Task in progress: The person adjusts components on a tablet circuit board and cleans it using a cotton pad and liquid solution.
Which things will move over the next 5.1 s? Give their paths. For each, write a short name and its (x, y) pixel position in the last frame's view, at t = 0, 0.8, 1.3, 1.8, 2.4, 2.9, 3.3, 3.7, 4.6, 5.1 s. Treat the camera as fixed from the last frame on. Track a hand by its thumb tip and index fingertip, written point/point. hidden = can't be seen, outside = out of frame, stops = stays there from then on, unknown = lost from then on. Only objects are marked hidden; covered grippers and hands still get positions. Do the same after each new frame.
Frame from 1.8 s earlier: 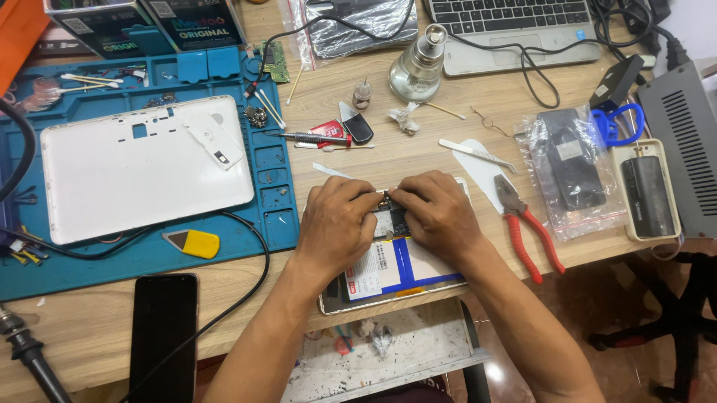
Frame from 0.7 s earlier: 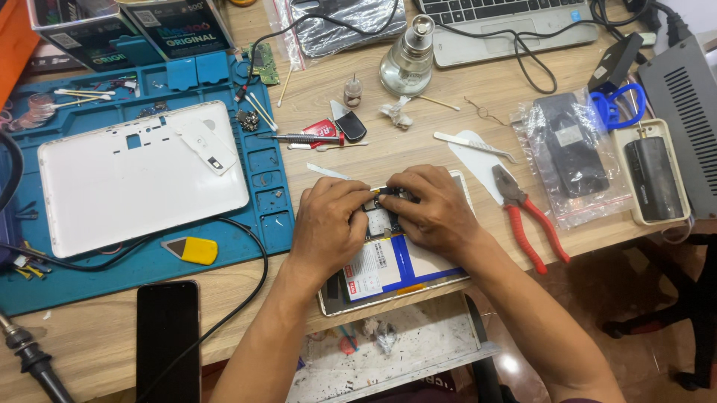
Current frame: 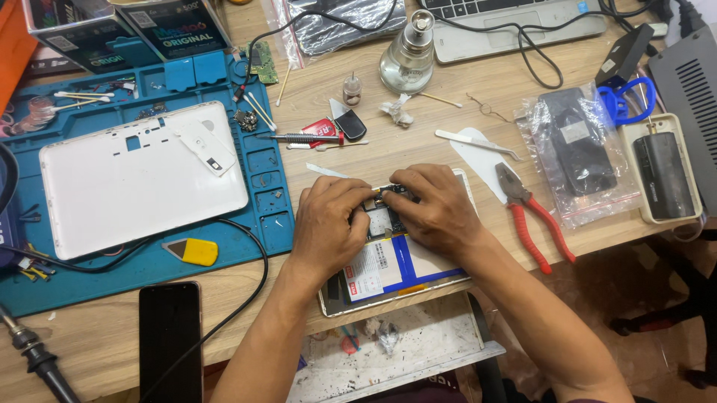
right hand: (396, 196)/(386, 198) (397, 194)/(385, 195) (403, 194)/(387, 195) (412, 187)/(394, 181) (401, 193)/(387, 194) (406, 188)/(386, 186) (399, 192)/(383, 193) (400, 188)/(386, 194) (414, 182)/(396, 179) (411, 184)/(396, 187)

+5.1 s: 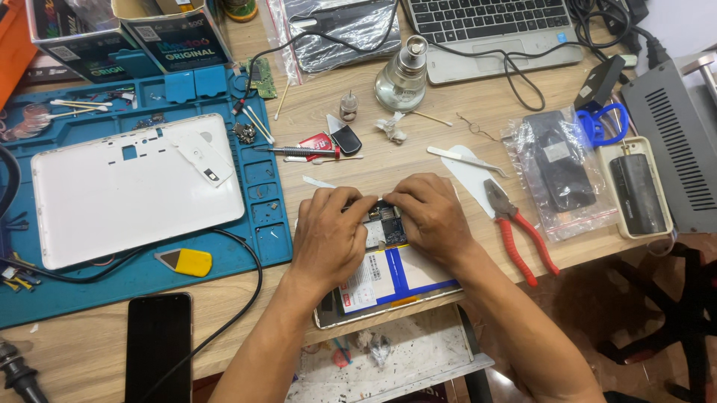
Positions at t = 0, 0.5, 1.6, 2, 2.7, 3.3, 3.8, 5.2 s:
left hand: (354, 222)/(376, 202) (348, 219)/(366, 191) (341, 217)/(357, 193) (335, 214)/(353, 192) (337, 208)/(347, 190) (343, 209)/(349, 186) (346, 209)/(344, 186) (343, 208)/(342, 188)
right hand: (403, 198)/(389, 201) (401, 200)/(383, 208) (389, 225)/(375, 227) (398, 218)/(380, 216) (438, 247)/(418, 240) (440, 244)/(421, 237) (438, 244)/(419, 236) (375, 264)/(379, 244)

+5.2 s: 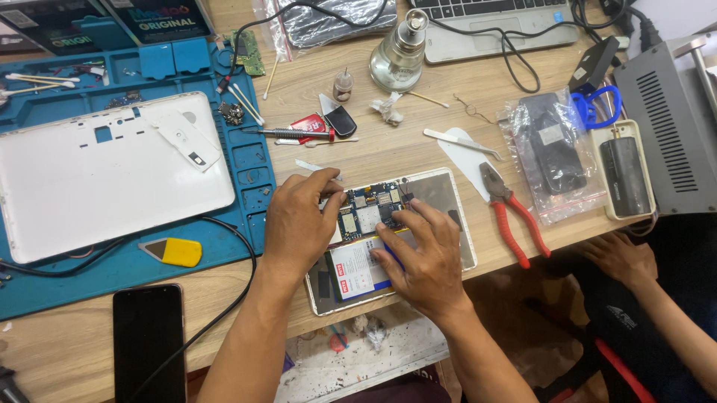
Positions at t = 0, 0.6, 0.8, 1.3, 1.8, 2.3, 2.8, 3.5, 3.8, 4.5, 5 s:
left hand: (340, 193)/(339, 172) (338, 190)/(339, 171) (340, 188)/(341, 171) (343, 188)/(342, 171) (342, 188)/(341, 171) (342, 188)/(341, 170) (344, 191)/(333, 156) (311, 278)/(310, 260) (332, 286)/(312, 261) (339, 301)/(312, 260) (329, 306)/(302, 267)
right hand: (374, 250)/(377, 229) (427, 213)/(419, 199) (428, 211)/(416, 198) (440, 211)/(420, 197) (435, 213)/(408, 205) (436, 213)/(414, 204) (436, 212)/(415, 204) (434, 220)/(418, 208) (429, 214)/(416, 210) (375, 181)/(368, 174) (352, 157)/(349, 144)

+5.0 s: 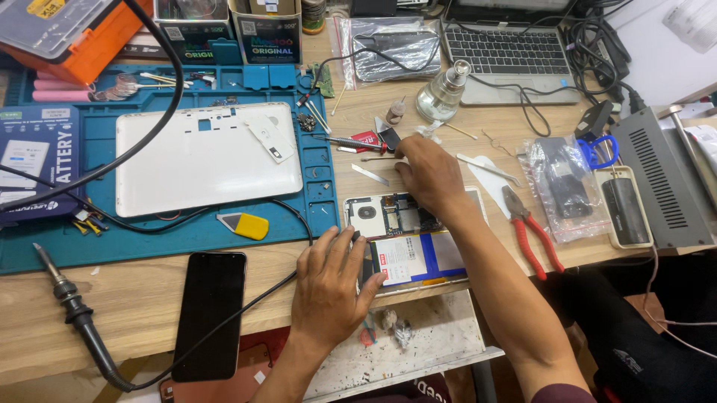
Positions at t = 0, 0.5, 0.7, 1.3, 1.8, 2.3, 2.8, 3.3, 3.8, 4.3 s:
cotton swab with wooden stick: (382, 158) (387, 168) (386, 170) (399, 272) (399, 274) (498, 80) (483, 74) (498, 73) (480, 102) (368, 259)
left hand: (384, 275)/(363, 241) (380, 275)/(362, 242) (380, 275)/(362, 244) (394, 274)/(394, 271) (386, 267)/(382, 274) (377, 263)/(369, 238) (380, 264)/(372, 240) (382, 266)/(372, 242) (382, 266)/(373, 241) (364, 262)/(365, 266)
right hand: (400, 166)/(400, 155) (394, 167)/(398, 168) (396, 166)/(402, 170) (412, 278)/(405, 269) (401, 275)/(400, 273) (496, 87)/(496, 74) (485, 71)/(480, 74) (508, 72)/(498, 74) (491, 107)/(482, 107) (378, 259)/(376, 259)

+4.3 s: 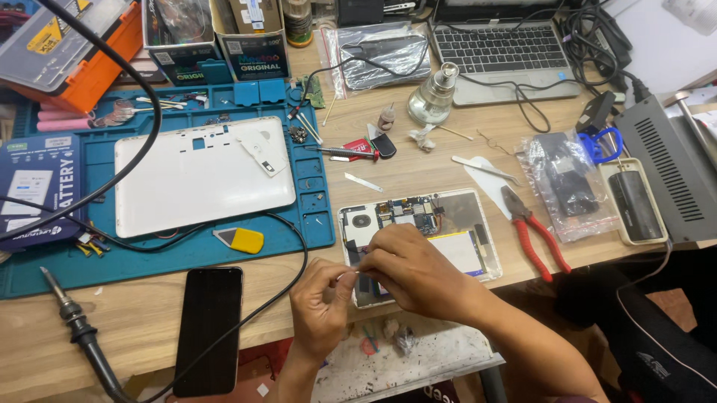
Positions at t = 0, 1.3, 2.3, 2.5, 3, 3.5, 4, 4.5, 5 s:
cotton swab with wooden stick: (358, 270) (386, 307) (393, 324) (393, 326) (401, 330) (419, 267) (399, 300) (453, 285) (500, 299)
left hand: (353, 274)/(355, 277) (379, 308)/(375, 326) (386, 326)/(381, 334) (397, 333)/(388, 331) (352, 332)/(356, 344) (379, 363)/(347, 359) (398, 304)/(394, 310) (326, 184)/(310, 215) (396, 118)/(385, 112)
right hand: (366, 270)/(364, 270) (399, 303)/(397, 305) (398, 324)/(405, 323) (403, 326)/(406, 331) (414, 326)/(409, 327) (416, 269)/(417, 267) (405, 299)/(405, 301) (459, 286)/(465, 281) (500, 304)/(506, 300)

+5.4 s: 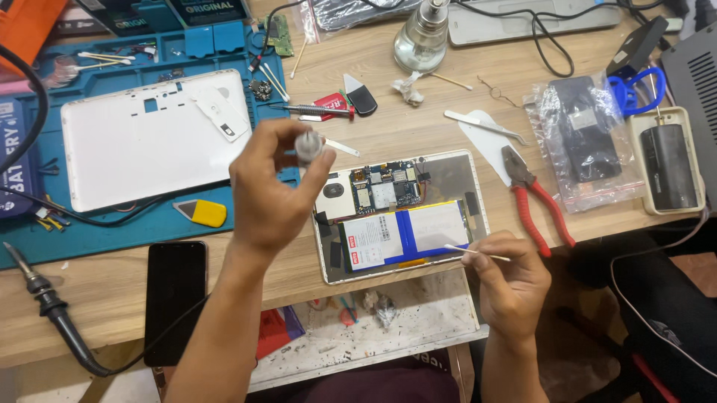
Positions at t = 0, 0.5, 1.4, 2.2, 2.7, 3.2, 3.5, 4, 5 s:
cotton swab with wooden stick: (475, 252) (444, 232) (444, 198) (444, 199) (440, 202) (430, 199) (423, 200) stops
small needle-tip dropper bottle: (308, 148) (306, 199) (378, 190) (391, 190) (391, 191) (378, 187) (345, 177) (324, 165) (338, 128)
left hand: (331, 152)/(311, 133) (328, 213)/(311, 189) (384, 204)/(386, 181) (395, 201)/(401, 183) (390, 201)/(396, 185) (387, 201)/(387, 178) (349, 186)/(350, 170) (331, 177)/(336, 150) (345, 144)/(329, 101)
right hand: (474, 255)/(483, 252) (443, 237)/(449, 225) (444, 204)/(444, 195) (446, 204)/(445, 196) (446, 207)/(443, 199) (441, 207)/(434, 201) (433, 209)/(427, 204) stops

